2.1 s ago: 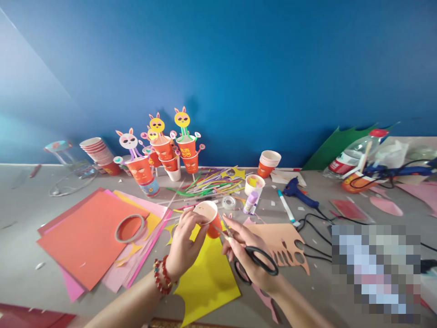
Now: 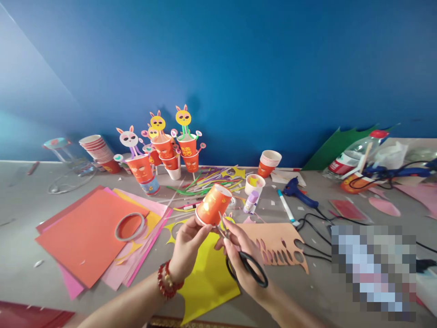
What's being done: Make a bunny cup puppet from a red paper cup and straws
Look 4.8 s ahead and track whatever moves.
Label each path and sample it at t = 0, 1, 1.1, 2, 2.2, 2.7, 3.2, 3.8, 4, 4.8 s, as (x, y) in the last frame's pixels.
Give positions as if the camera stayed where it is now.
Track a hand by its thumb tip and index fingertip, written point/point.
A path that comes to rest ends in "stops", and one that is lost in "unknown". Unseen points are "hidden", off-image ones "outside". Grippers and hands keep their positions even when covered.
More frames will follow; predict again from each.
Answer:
red paper cup: (214, 205) (203, 214) (202, 214) (204, 215) (206, 217) (211, 225) (216, 232) (219, 242) (219, 243) (217, 245)
black-handled scissors: (239, 253) (247, 254) (246, 251) (246, 258) (246, 262) (251, 279) (253, 285) (251, 280) (251, 277) (252, 291)
left hand: (211, 224)/(212, 224) (209, 232)/(204, 207) (209, 232)/(203, 206) (211, 230)/(203, 205) (212, 230)/(206, 207) (215, 233)/(213, 213) (216, 234)/(221, 226) (221, 235)/(223, 236) (221, 235)/(223, 234) (219, 239)/(222, 237)
right hand: (227, 240)/(221, 219) (233, 240)/(225, 217) (234, 235)/(227, 216) (231, 243)/(224, 220) (230, 248)/(218, 226) (226, 260)/(207, 250) (226, 265)/(208, 262) (225, 258)/(223, 291) (228, 256)/(216, 277) (226, 268)/(200, 263)

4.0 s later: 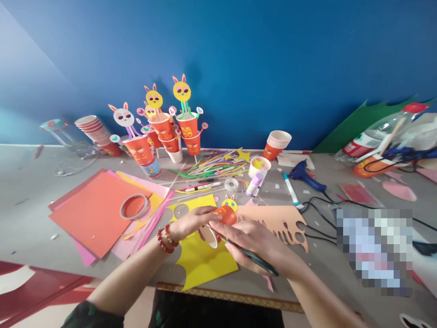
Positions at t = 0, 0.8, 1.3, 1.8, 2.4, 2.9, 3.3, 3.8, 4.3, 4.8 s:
red paper cup: (220, 223) (217, 225) (216, 221) (216, 212) (224, 198) (230, 204) (224, 199) (225, 196) (226, 194) (220, 191)
black-handled scissors: (251, 256) (251, 268) (242, 249) (242, 244) (245, 236) (240, 246) (241, 236) (240, 233) (241, 231) (238, 234)
left hand: (222, 216)/(224, 215) (220, 219)/(223, 218) (219, 219)/(223, 208) (215, 212)/(219, 197) (215, 213)/(210, 207) (214, 213)/(214, 221) (216, 215)/(217, 222) (216, 216)/(220, 221) (215, 208)/(214, 214) (213, 205)/(214, 207)
right hand: (228, 237)/(216, 254) (226, 247)/(201, 241) (226, 241)/(209, 222) (225, 234)/(217, 218) (232, 220)/(227, 205) (228, 225)/(213, 209) (228, 222)/(221, 211) (231, 214)/(232, 217) (231, 216)/(229, 217) (229, 221)/(223, 211)

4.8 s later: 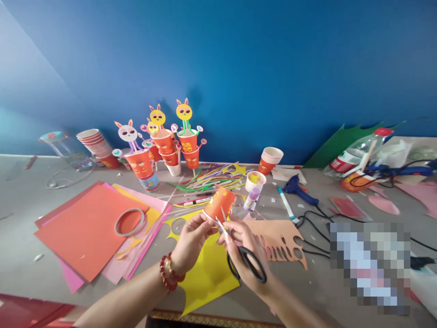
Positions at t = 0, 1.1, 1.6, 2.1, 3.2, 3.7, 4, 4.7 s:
red paper cup: (219, 206) (213, 202) (213, 203) (212, 203) (224, 215) (227, 214) (225, 215) (214, 235)
black-handled scissors: (238, 251) (239, 245) (236, 246) (238, 246) (246, 266) (247, 256) (242, 245) (257, 244)
left hand: (213, 220)/(214, 222) (212, 222)/(211, 219) (211, 220)/(210, 219) (212, 221)/(211, 221) (220, 229)/(219, 227) (219, 232)/(219, 233) (219, 232)/(221, 233) (204, 220)/(207, 224)
right hand: (228, 237)/(223, 226) (230, 231)/(227, 233) (227, 234)/(223, 233) (226, 232)/(225, 231) (225, 242)/(218, 250) (230, 239)/(225, 246) (228, 232)/(227, 235) (233, 234)/(227, 232)

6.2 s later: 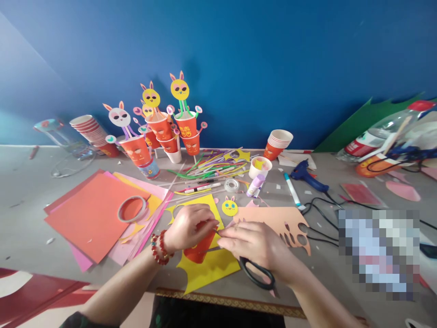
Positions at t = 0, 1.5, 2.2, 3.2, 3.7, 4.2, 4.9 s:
red paper cup: (200, 244) (204, 239) (206, 225) (214, 240) (225, 239) (222, 282) (220, 272)
black-handled scissors: (247, 263) (248, 255) (294, 222) (265, 242) (279, 238) (275, 239) (232, 226)
left hand: (216, 221)/(215, 226) (211, 217)/(214, 220) (201, 208)/(204, 214) (208, 212)/(208, 223) (214, 214)/(214, 223) (221, 245)/(217, 250) (225, 240)/(221, 245)
right hand: (227, 245)/(217, 244) (228, 233)/(215, 234) (268, 201)/(260, 204) (272, 251)/(273, 238) (283, 250)/(289, 254) (293, 255)/(289, 253) (233, 246)/(231, 237)

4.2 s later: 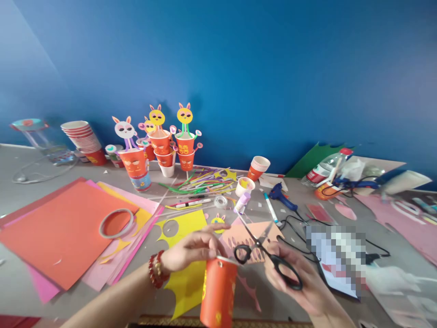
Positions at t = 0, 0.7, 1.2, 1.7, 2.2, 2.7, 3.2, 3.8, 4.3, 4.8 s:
red paper cup: (219, 291) (215, 284) (214, 236) (216, 233) (216, 233) (217, 234) (215, 233) (224, 244) (212, 216) (198, 217)
black-handled scissors: (262, 249) (226, 238) (243, 238) (238, 245) (237, 245) (238, 243) (271, 242) (266, 227) (262, 224) (263, 222)
left hand: (218, 254)/(213, 261) (220, 251)/(214, 259) (201, 220)/(202, 228) (202, 225)/(203, 230) (204, 230)/(205, 234) (204, 230)/(204, 234) (204, 228)/(205, 230) (213, 259)/(224, 259) (197, 221)/(202, 220) (193, 223)/(192, 221)
right hand: (276, 261)/(272, 262) (227, 256)/(223, 250) (242, 243)/(246, 245) (245, 249)/(248, 253) (245, 246)/(247, 252) (244, 240)/(249, 249) (265, 237)/(271, 244) (264, 223)/(271, 228) (263, 225)/(270, 230) (246, 233)/(249, 242)

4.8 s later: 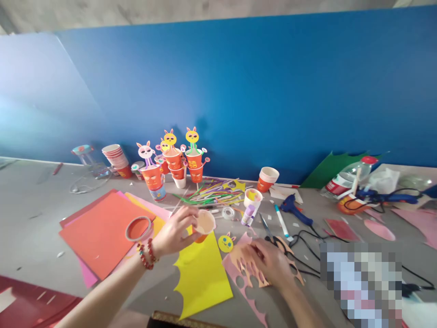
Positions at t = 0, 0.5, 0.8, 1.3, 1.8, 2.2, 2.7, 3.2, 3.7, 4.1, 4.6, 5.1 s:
red paper cup: (203, 226) (199, 237) (181, 228) (172, 231) stops
pale straw: hidden hidden hidden hidden hidden hidden hidden hidden (200, 208) (200, 237) (219, 263) (229, 251)
left hand: (197, 231)/(197, 229) (199, 258)/(199, 221) (180, 238)/(180, 211) (166, 239)/(170, 212) (168, 243)/(169, 211) (188, 200)/(191, 203) (216, 207)/(216, 202) (219, 205)/(218, 201) (219, 198)/(214, 199) (231, 224)/(223, 221) (216, 260)/(213, 278) (223, 256)/(221, 269)
right hand: (251, 244)/(254, 254) (255, 244)/(256, 251) (254, 243)/(255, 250) (255, 245)/(255, 248) (256, 244)/(256, 247) (255, 243)/(256, 248) (258, 241)/(260, 249) (258, 241)/(259, 249) (259, 242)/(260, 248) (244, 234)/(236, 221) (234, 255)/(245, 271) (237, 233)/(248, 250)

